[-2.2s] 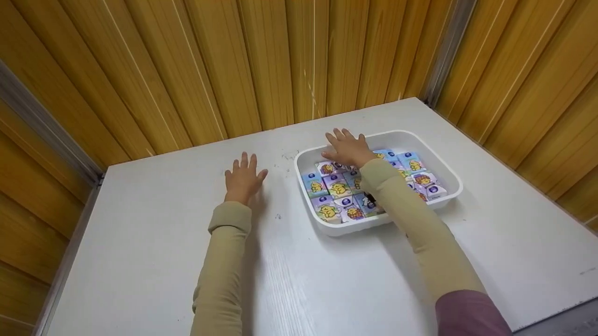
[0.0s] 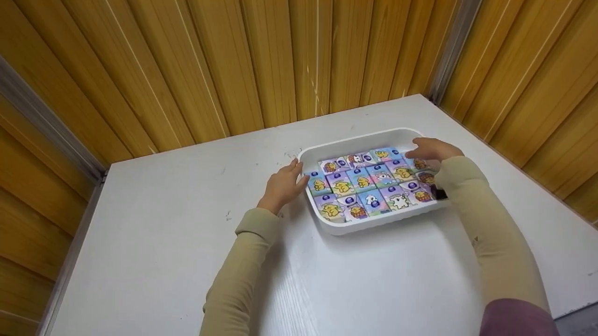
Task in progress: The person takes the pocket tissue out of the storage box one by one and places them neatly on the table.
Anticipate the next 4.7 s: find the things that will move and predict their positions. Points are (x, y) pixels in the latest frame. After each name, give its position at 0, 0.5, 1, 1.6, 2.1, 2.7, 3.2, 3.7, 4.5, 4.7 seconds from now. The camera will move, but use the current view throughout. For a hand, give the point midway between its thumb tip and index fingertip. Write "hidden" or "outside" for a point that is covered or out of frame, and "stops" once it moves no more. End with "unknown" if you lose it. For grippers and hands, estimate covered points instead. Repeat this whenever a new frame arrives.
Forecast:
right hand: (412, 151) (428, 155) (437, 160) (444, 163) stops

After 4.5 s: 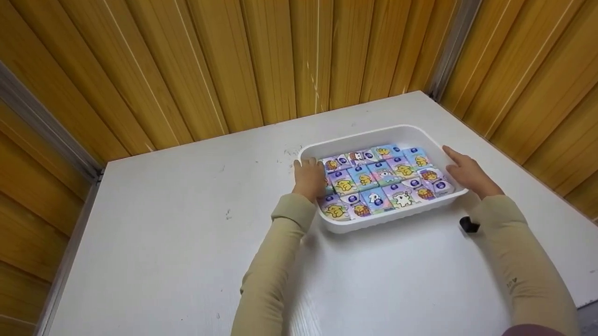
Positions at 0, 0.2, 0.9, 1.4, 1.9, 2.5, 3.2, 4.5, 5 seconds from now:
blue tissue pack with yellow cartoon: (324, 179) (323, 172) (282, 142) (241, 164) (224, 180) (213, 187) (211, 189) (205, 190) (205, 190)
left hand: (326, 178) (326, 173) (284, 145) (241, 164) (224, 178) (211, 186) (209, 190) (264, 159) (317, 176)

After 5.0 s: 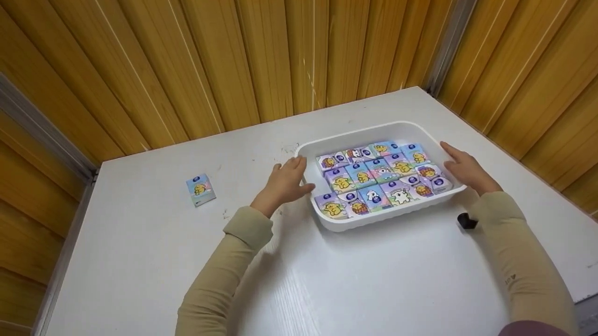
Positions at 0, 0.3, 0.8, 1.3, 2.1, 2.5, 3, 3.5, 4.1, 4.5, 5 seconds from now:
purple tissue pack with yellow cartoon: (331, 206) (331, 206) (331, 206) (335, 209) (332, 195) (327, 179) (301, 162) (269, 163) (247, 178) (240, 180) (232, 181)
left hand: (315, 174) (332, 186) (339, 205) (337, 216) (335, 194) (332, 180) (308, 166) (276, 165) (252, 179) (244, 184) (236, 184)

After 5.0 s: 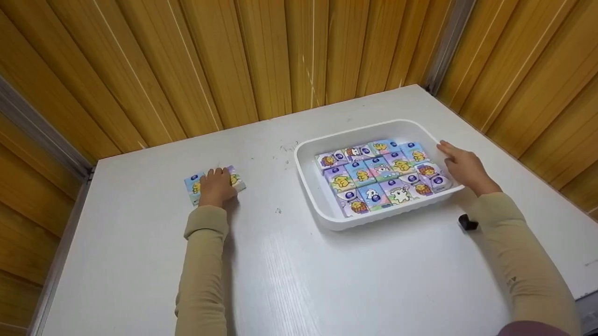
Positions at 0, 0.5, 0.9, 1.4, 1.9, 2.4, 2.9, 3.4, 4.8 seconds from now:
purple tissue pack with yellow cartoon: (231, 179) (223, 177) (220, 176) stops
left hand: (234, 182) (224, 180) (221, 180) (222, 181) (231, 172) (271, 158) (310, 161) (345, 180) (351, 210)

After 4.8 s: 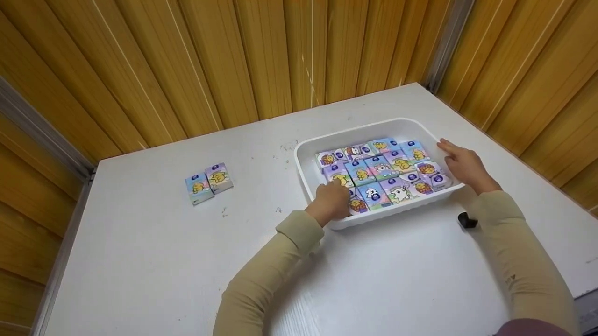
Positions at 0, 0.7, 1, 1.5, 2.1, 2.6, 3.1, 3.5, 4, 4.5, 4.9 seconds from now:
purple tissue pack with lion cartoon: (355, 203) (353, 201) (352, 199) (344, 185) (323, 164) (291, 155) (260, 164) (251, 172) (247, 176) (245, 175) (241, 171)
left hand: (351, 208) (352, 201) (351, 201) (342, 192) (324, 171) (294, 159) (262, 169) (252, 176) (247, 179) (245, 179) (242, 177)

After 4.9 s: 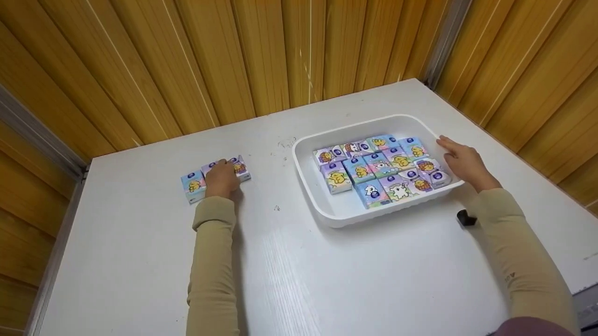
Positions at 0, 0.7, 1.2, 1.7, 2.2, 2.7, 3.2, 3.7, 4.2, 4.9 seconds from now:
purple tissue pack with yellow cartoon: (336, 177) (336, 177) (336, 177) (336, 177) (336, 177) (338, 178) (340, 179) (341, 179) (342, 184) (330, 158)
left hand: (239, 175) (241, 170) (280, 148) (324, 159) (337, 178) (337, 184) (338, 188) (340, 187) (338, 190) (331, 161)

